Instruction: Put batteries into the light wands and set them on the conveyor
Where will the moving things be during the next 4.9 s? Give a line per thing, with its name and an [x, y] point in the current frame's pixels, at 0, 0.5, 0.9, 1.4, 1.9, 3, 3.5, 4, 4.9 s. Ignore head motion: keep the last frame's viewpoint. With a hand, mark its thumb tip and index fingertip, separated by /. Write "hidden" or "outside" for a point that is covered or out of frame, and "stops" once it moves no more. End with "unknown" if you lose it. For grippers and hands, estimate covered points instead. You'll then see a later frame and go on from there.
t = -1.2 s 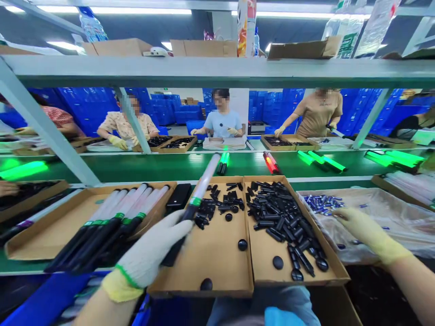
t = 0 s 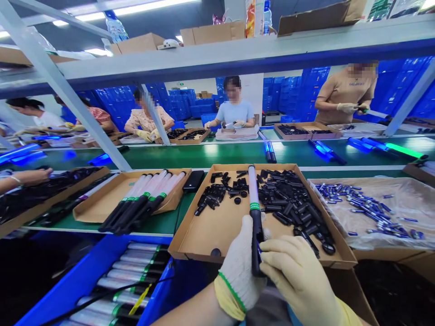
light wand with black handle: [256, 217] [248, 213] [255, 218] [257, 216] [236, 200] [234, 217] [145, 203] [146, 210] [186, 209]
blue battery: [260, 253] [246, 243] [253, 250] [241, 232] [231, 215] hidden [144, 225] [146, 234] [182, 248]
blue battery: hidden hidden hidden [260, 243] [235, 215] hidden [150, 224] [151, 232] [188, 246]
left hand: [248, 218]/[263, 228] [248, 213]/[256, 215] [251, 216]/[263, 229] [255, 218]/[259, 224] [234, 196]/[244, 200] [233, 216]/[244, 215] [140, 206]/[154, 204] [140, 214]/[156, 208] [180, 217]/[193, 227]
right hand: [267, 262]/[262, 256] [322, 198]/[315, 197] [326, 198]/[328, 201] [255, 254]/[256, 252] [327, 197]/[332, 199] [238, 254]/[224, 240] [218, 207]/[210, 209] [215, 218]/[213, 222] [225, 225]/[218, 221]

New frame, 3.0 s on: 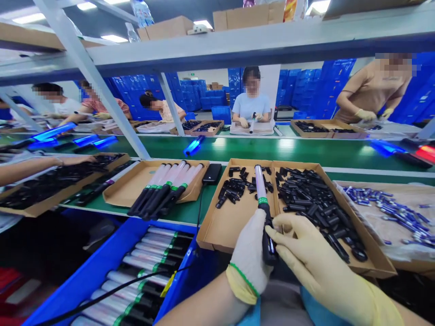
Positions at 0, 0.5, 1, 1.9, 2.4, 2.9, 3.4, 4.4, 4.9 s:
light wand with black handle: [264, 210] [178, 190] [174, 197] [215, 199] [239, 198] [208, 193] [198, 195] [212, 199] [253, 212]
blue battery: hidden [179, 211] [180, 219] [217, 236] [235, 238] [210, 227] [201, 227] [214, 236] hidden
blue battery: hidden [185, 210] [185, 218] [222, 235] [240, 238] [215, 226] [207, 225] [219, 235] hidden
black battery cover: hidden hidden hidden [247, 219] [267, 225] [251, 229] [240, 231] stops
black battery cover: hidden hidden hidden hidden hidden [237, 202] [240, 201] [242, 222] [251, 244]
left hand: [264, 209]/[274, 209] [175, 192]/[188, 191] [173, 200]/[187, 195] [212, 206]/[226, 216] [231, 205]/[248, 222] [204, 201]/[219, 207] [196, 202]/[211, 209] [209, 206]/[224, 217] unknown
right hand: [278, 248]/[261, 233] [241, 199]/[232, 200] [236, 209]/[234, 213] [249, 217]/[240, 212] [273, 222]/[265, 211] [241, 208]/[240, 205] [244, 205]/[245, 204] [249, 222]/[243, 221] [268, 238]/[257, 246]

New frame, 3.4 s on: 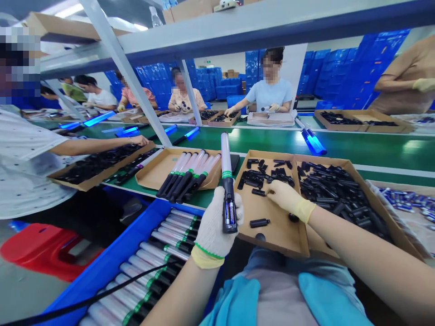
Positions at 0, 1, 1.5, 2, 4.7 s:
light wand with black handle: [228, 182] [242, 187] [288, 205] [287, 201] outside
light wand with black handle: hidden [207, 176] [207, 176] [207, 176] [306, 200]
blue battery: [227, 213] [239, 222] hidden hidden hidden
blue battery: [232, 212] [245, 222] hidden hidden hidden
black battery cover: [259, 192] [261, 213] [279, 235] [281, 233] hidden
left hand: [222, 189]/[237, 197] [234, 194]/[250, 206] unknown
right hand: [264, 197]/[265, 196] [268, 213]/[262, 211] [298, 232]/[285, 238] [302, 246]/[272, 231] [394, 213]/[386, 205]

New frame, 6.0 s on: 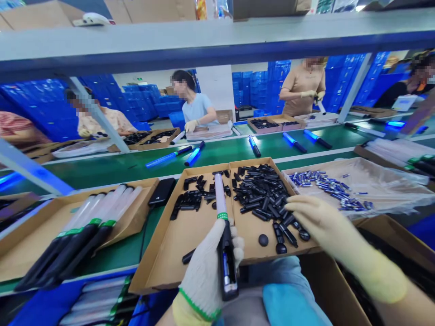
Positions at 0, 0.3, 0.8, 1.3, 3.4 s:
light wand with black handle: [224, 228] [238, 230] [246, 231] [240, 233] [76, 320]
blue battery: [226, 270] [232, 272] [239, 269] hidden hidden
left hand: [225, 223]/[231, 223] [234, 222]/[245, 224] [240, 227]/[253, 238] [242, 232]/[244, 231] unknown
right hand: [298, 211]/[284, 207] [317, 213]/[319, 216] [310, 198]/[310, 201] [252, 279]/[253, 278] outside

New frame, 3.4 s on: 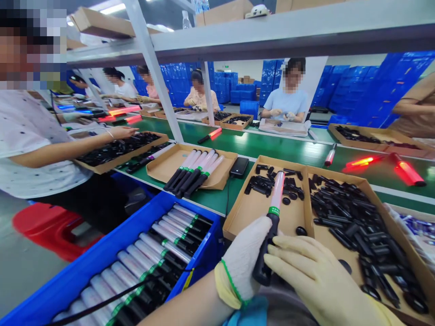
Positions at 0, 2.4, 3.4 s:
light wand with black handle: [272, 223] [301, 228] [279, 198]
right hand: [288, 272]/[267, 262] [309, 258]/[305, 252] [308, 256]/[294, 243]

